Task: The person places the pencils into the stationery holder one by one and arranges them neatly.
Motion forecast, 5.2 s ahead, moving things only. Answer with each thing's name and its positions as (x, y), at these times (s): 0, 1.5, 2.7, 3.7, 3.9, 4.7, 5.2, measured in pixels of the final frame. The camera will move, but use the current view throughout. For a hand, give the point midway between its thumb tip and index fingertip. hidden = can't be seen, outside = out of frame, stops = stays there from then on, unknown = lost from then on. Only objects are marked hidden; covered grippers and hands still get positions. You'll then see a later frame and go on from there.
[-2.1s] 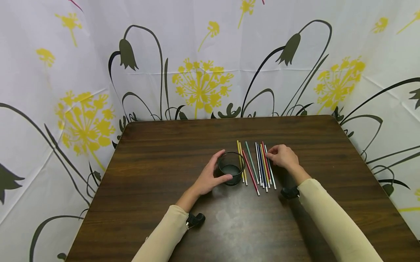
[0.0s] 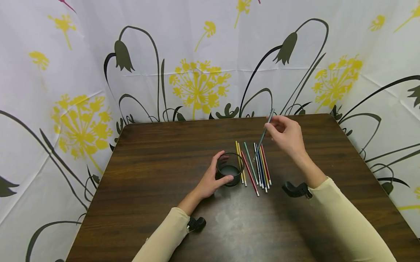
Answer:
teal pencil: (264, 135) (235, 163) (231, 156) stops
right hand: (257, 123) (226, 159) (221, 150) (220, 147) (221, 147) (252, 147) (256, 156)

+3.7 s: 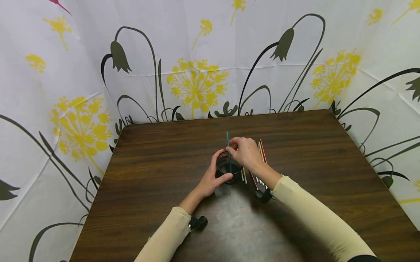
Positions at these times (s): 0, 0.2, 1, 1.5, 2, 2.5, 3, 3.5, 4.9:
red pencil: (264, 157) (264, 157) (264, 157) (265, 161) (269, 163) (272, 165) (270, 152) (256, 133) (236, 156)
right hand: (219, 146) (219, 146) (251, 145) (256, 153) (260, 155) (262, 156) (260, 143) (248, 125) (226, 154)

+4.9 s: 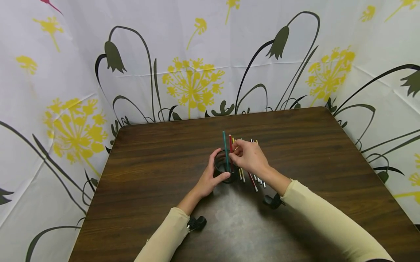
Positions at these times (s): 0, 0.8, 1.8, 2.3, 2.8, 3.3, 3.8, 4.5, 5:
yellow pencil: (259, 148) (259, 148) (259, 148) (259, 148) (259, 148) (259, 148) (266, 161) (270, 163) (271, 154)
right hand: (223, 153) (221, 150) (220, 148) (219, 148) (238, 138) (252, 152) (252, 153) (256, 155) (257, 145)

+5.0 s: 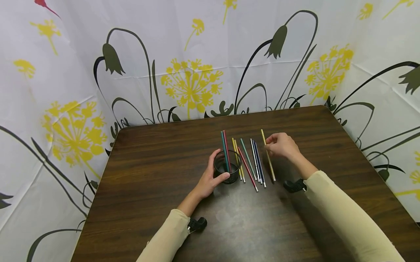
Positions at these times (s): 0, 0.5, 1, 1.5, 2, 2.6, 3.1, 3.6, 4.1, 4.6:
yellow pencil: (268, 155) (253, 132) (231, 149) (226, 155) (226, 156) (224, 153) stops
right hand: (257, 145) (245, 124) (224, 145) (219, 154) (218, 155) (216, 152) stops

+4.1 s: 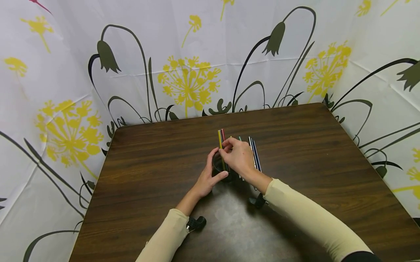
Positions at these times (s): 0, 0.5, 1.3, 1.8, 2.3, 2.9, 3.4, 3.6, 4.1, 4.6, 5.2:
dark purple pencil: (258, 161) (258, 161) (258, 161) (258, 161) (260, 164) (262, 165) (263, 165) (263, 165) (263, 155) (252, 134) (234, 146)
right hand: (213, 147) (213, 149) (238, 138) (249, 152) (249, 154) (252, 155) (251, 156) (252, 155) (253, 144) (246, 123) (227, 140)

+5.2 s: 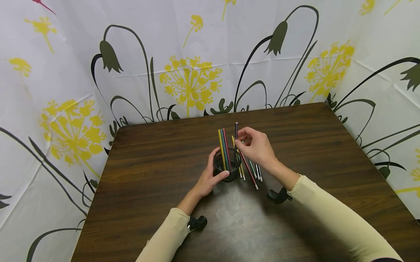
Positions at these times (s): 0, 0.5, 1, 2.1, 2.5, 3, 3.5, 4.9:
dark purple pencil: (236, 146) (232, 153) (231, 153) (230, 150) stops
right hand: (228, 139) (224, 148) (223, 148) (222, 145) (222, 144) (221, 144) (225, 140) (247, 150)

